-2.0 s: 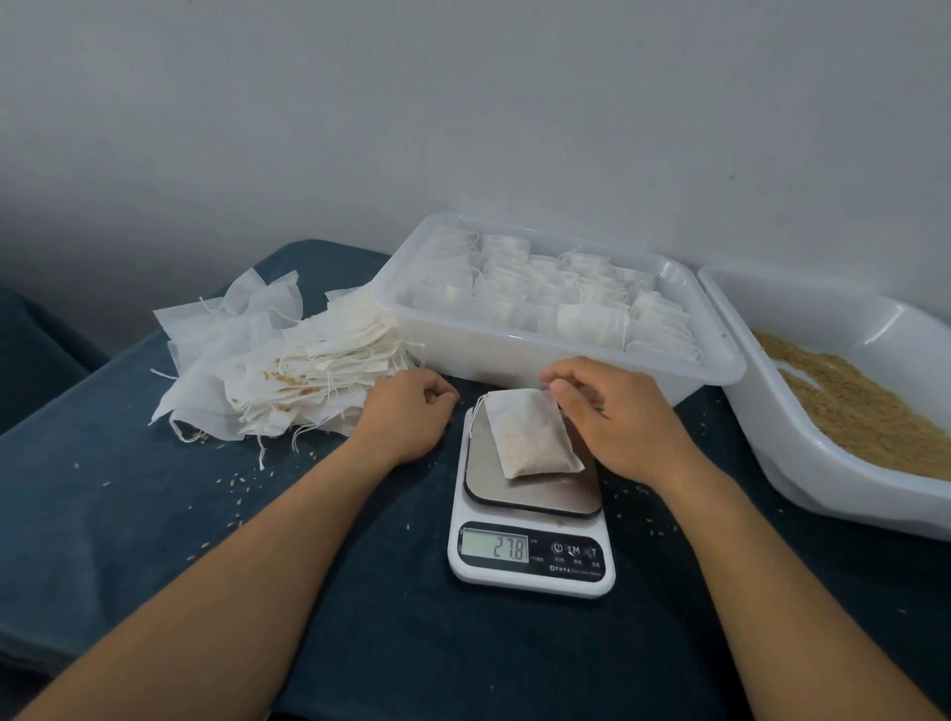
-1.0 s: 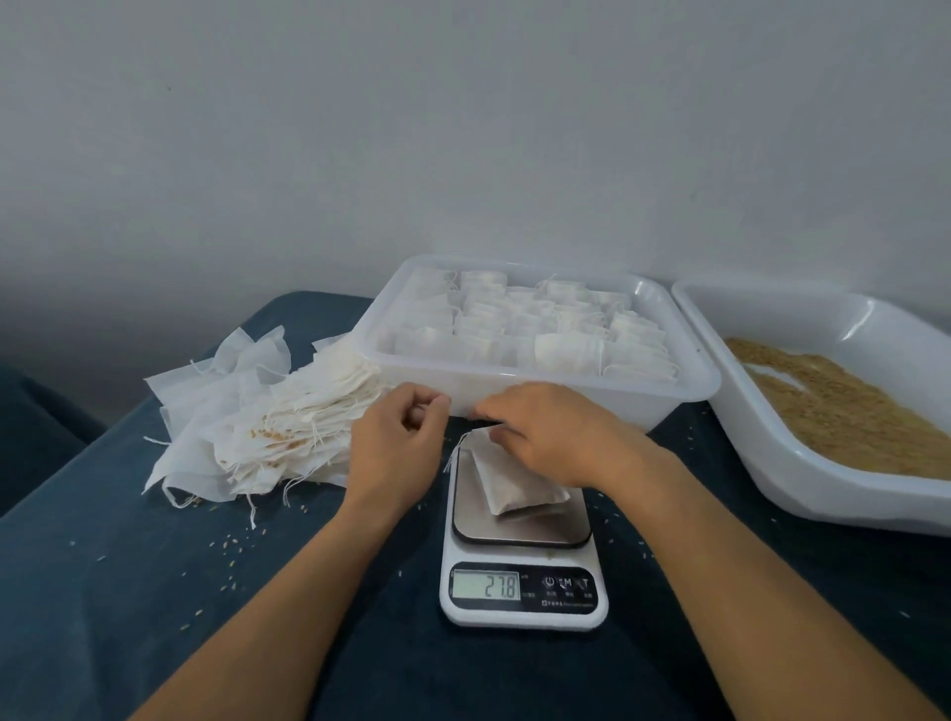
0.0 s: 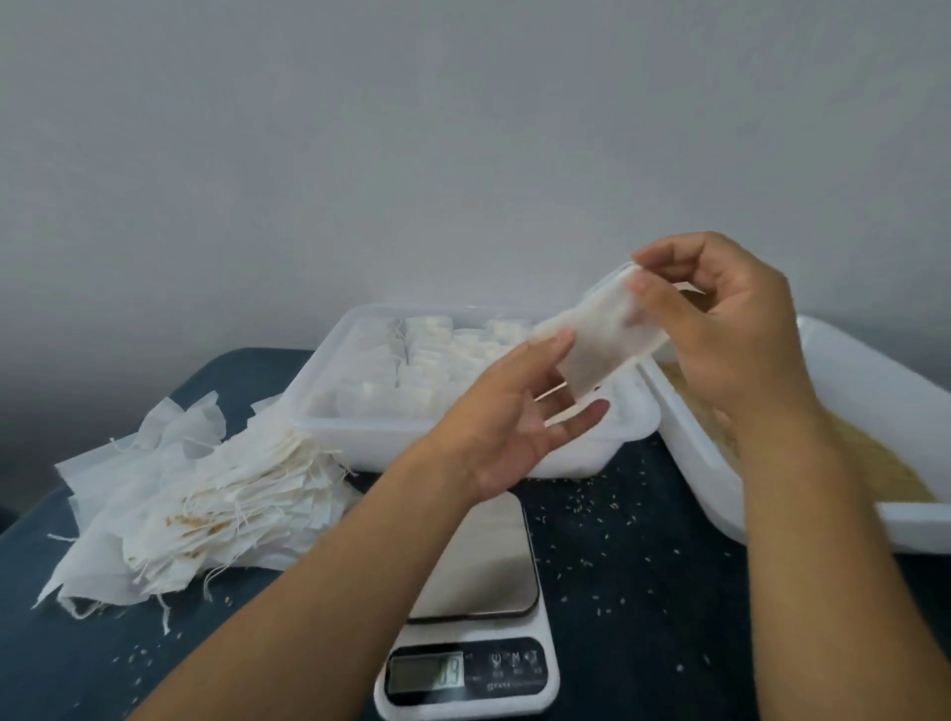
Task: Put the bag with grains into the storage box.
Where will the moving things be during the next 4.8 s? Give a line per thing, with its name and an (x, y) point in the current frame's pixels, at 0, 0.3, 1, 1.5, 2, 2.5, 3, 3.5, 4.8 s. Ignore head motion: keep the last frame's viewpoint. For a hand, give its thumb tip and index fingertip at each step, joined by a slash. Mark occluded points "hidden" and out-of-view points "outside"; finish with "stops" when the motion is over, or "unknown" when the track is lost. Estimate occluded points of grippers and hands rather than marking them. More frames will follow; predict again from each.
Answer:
white grain-filled drawstring bag: (602, 330) (701, 322) (719, 328) (716, 329) (712, 331) (707, 326) (634, 396) (478, 433) (466, 502)
left hand: (578, 341)/(581, 342) (685, 330)/(685, 327) (701, 346)/(701, 324) (693, 349)/(692, 329) (702, 345)/(705, 324) (716, 348)/(707, 324) (637, 389)/(640, 374) (473, 422)/(471, 413) (450, 497)/(442, 454)
right hand: (639, 274)/(640, 257) (751, 282)/(755, 259) (757, 318)/(762, 278) (759, 313)/(764, 279) (743, 324)/(744, 295) (746, 309)/(747, 277) (629, 341)/(619, 302) (504, 410)/(515, 436) (475, 498)/(488, 474)

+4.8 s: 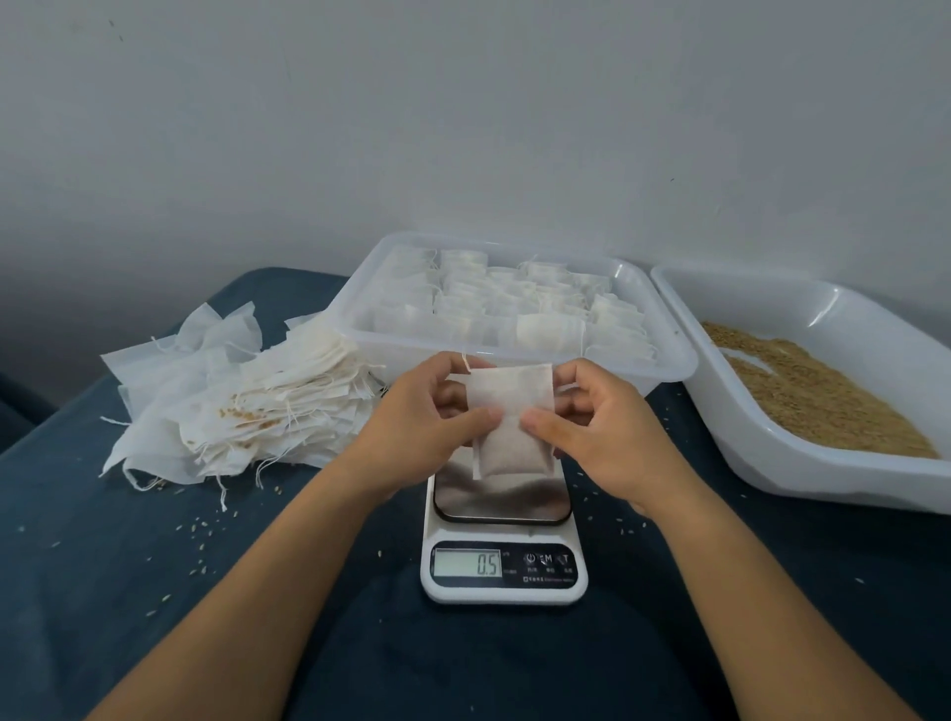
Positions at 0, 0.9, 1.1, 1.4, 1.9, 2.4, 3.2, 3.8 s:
white grain-filled drawstring bag: (511, 419) (506, 447) (506, 447) (506, 447) (506, 447) (506, 447) (503, 446) (402, 268)
left hand: (498, 413)/(491, 373) (436, 385)/(435, 393) (425, 394)/(427, 411) (428, 405)/(433, 414) (427, 406)/(433, 413) (429, 401)/(432, 410) stops
right hand: (521, 417)/(534, 396) (570, 405)/(566, 422) (570, 422)/(565, 440) (569, 415)/(564, 434) (567, 402)/(560, 418) (563, 396)/(554, 408) (496, 406)/(477, 368) (407, 241)/(382, 215)

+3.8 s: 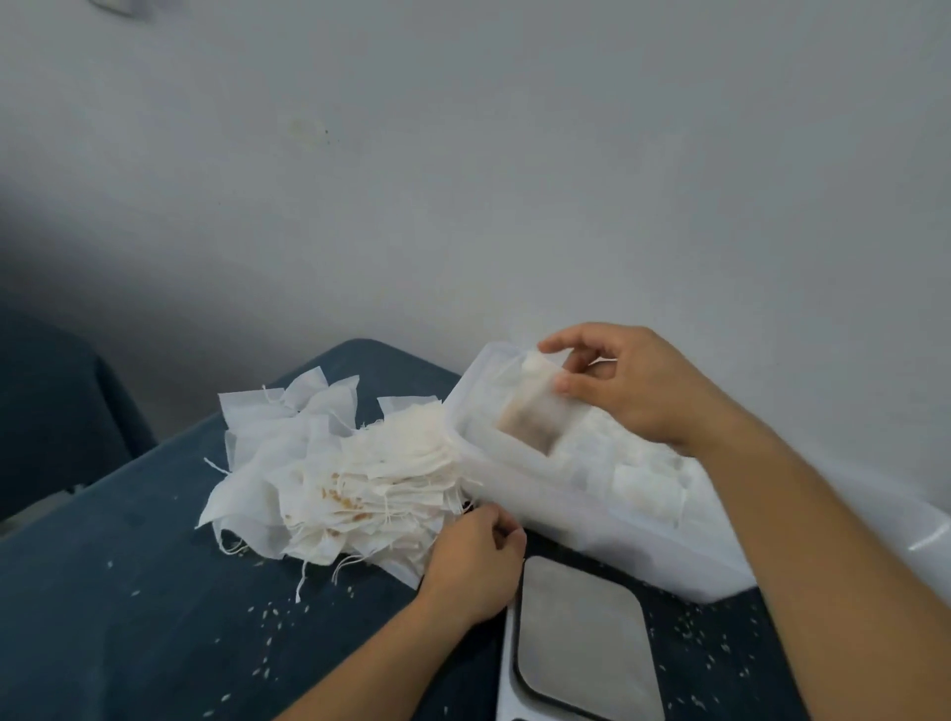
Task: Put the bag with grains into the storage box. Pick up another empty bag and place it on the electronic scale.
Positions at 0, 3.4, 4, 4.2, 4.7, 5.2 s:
white drawstring bag: hidden (574, 530) (609, 569) (604, 565) (614, 578) (605, 565)
left hand: (517, 526)/(519, 539) (575, 489)/(581, 504) (598, 553)/(599, 532) (597, 549)/(593, 526) (619, 576)/(609, 514) (618, 560)/(605, 563)
right hand: (553, 382)/(540, 356) (627, 485)/(617, 466) (651, 557)/(654, 536) (649, 559)/(644, 540) (648, 574)/(642, 549) (645, 571)/(659, 539)

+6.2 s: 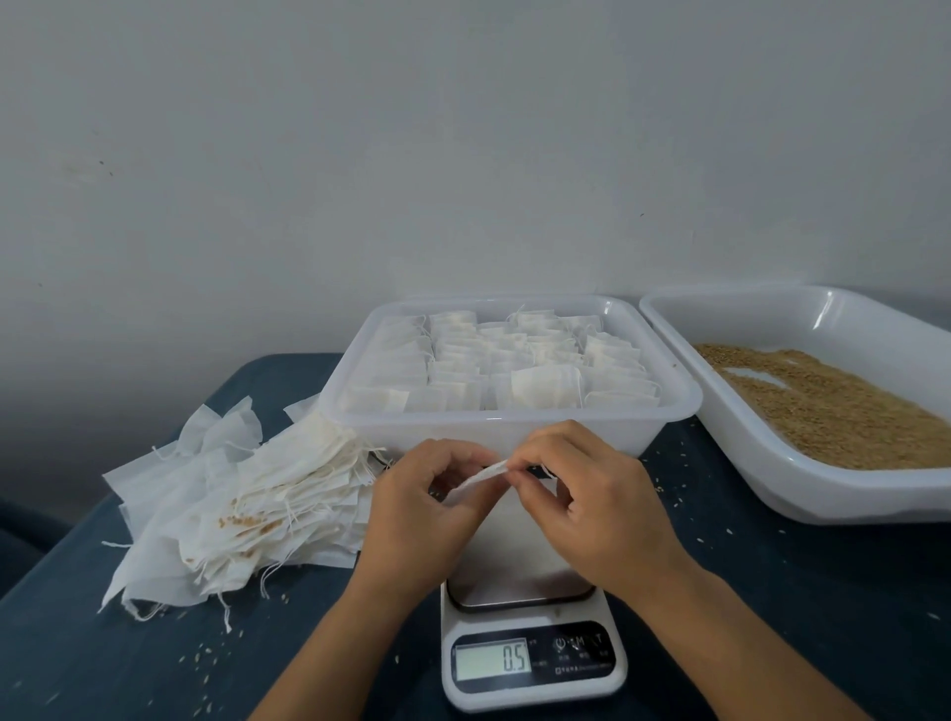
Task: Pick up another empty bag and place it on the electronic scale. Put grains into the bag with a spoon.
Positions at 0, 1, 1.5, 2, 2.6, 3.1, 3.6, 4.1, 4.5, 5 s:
white drawstring bag: (481, 482) (486, 477) (502, 478) (531, 482) (559, 491) (573, 474) (573, 473) (580, 477) (582, 481) (570, 474)
clear plastic scoop: hidden hidden hidden hidden hidden hidden (757, 398) (904, 414) (762, 391) (739, 325)
left hand: (510, 468)/(498, 456) (492, 477)/(502, 468) (508, 495)/(504, 450) (563, 509)/(578, 461) (603, 529)/(607, 511) (612, 509)/(609, 468) (621, 511)/(608, 465) (622, 509)/(616, 464) (626, 517)/(616, 478) (614, 500)/(599, 461)
right hand: (518, 470)/(519, 469) (515, 476)/(520, 472) (530, 475)/(550, 501) (548, 476)/(567, 515) (596, 452)/(580, 484) (781, 366)/(800, 350) (767, 413)/(786, 434) (940, 409)/outside (774, 411)/(805, 404) (768, 351)/(772, 347)

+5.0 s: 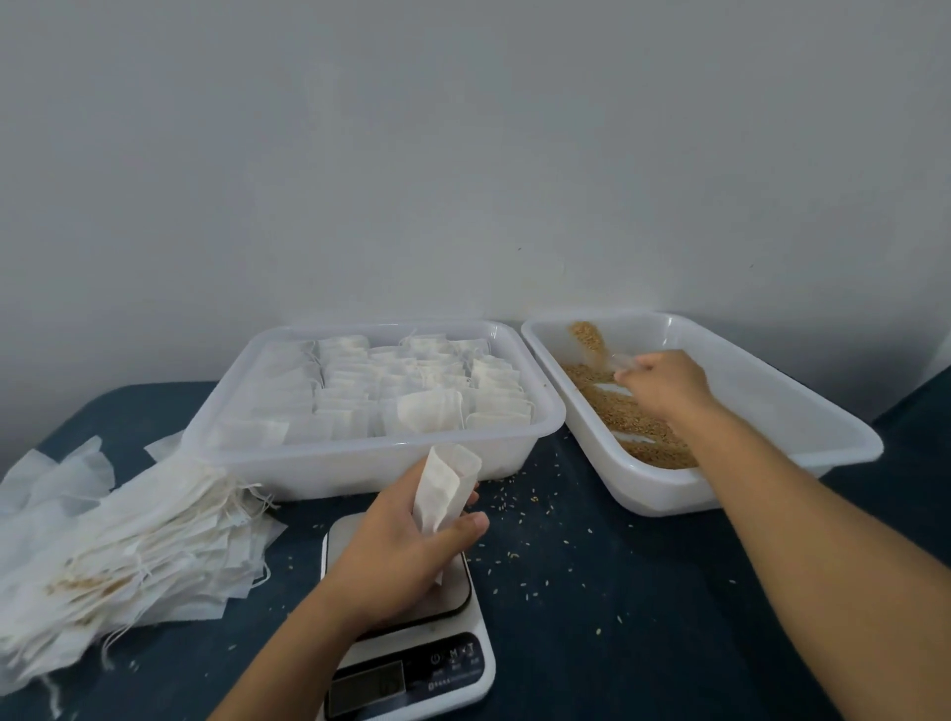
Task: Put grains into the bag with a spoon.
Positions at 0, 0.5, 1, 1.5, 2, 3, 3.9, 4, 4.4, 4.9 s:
white drawstring bag: (443, 495) (357, 476) (357, 487) (367, 496) (362, 496) (356, 492) (305, 462) (299, 463) (297, 458) (241, 446)
clear plastic scoop: (597, 349) (492, 375) (446, 439) (433, 438) (433, 441) (428, 435) (630, 407) (633, 427) hidden hidden
left hand: (481, 517)/(471, 481) (396, 490)/(385, 466) (388, 496)/(371, 489) (400, 503)/(386, 489) (395, 496)/(379, 496) (389, 492)/(372, 491) (340, 451)/(331, 453) (334, 449)/(331, 451) (327, 444)/(328, 450) (272, 432)/(267, 440)
right hand: (619, 372)/(624, 368) (542, 397)/(535, 371) (513, 451)/(497, 408) (487, 443)/(475, 402) (494, 449)/(485, 410) (500, 441)/(481, 404) (649, 413)/(673, 424) (641, 430)/(662, 446) (546, 406)/(536, 397) (386, 497)/(367, 499)

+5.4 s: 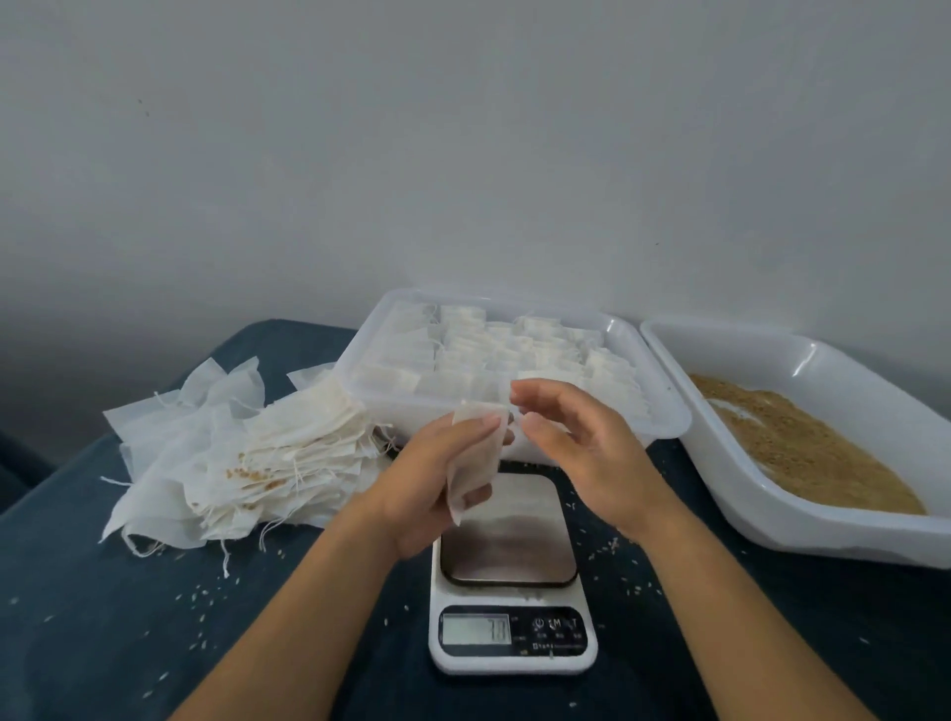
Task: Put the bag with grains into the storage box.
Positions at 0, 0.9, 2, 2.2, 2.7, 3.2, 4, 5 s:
white drawstring bag: (474, 458) (523, 449) (445, 402) (504, 440) (459, 409) (446, 398) stops
left hand: (507, 424)/(519, 426) (532, 444)/(546, 429) (437, 391)/(463, 395) (493, 421)/(525, 430) (454, 400)/(468, 415) (434, 393)/(429, 426) (437, 396)/(430, 427) (430, 394)/(423, 421)
right hand: (524, 417)/(509, 390) (542, 427)/(546, 430) (537, 443)/(529, 442) (535, 446)/(532, 425) (521, 512)/(481, 538) (470, 681)/(477, 622) (568, 700)/(589, 634) (479, 664)/(517, 609)

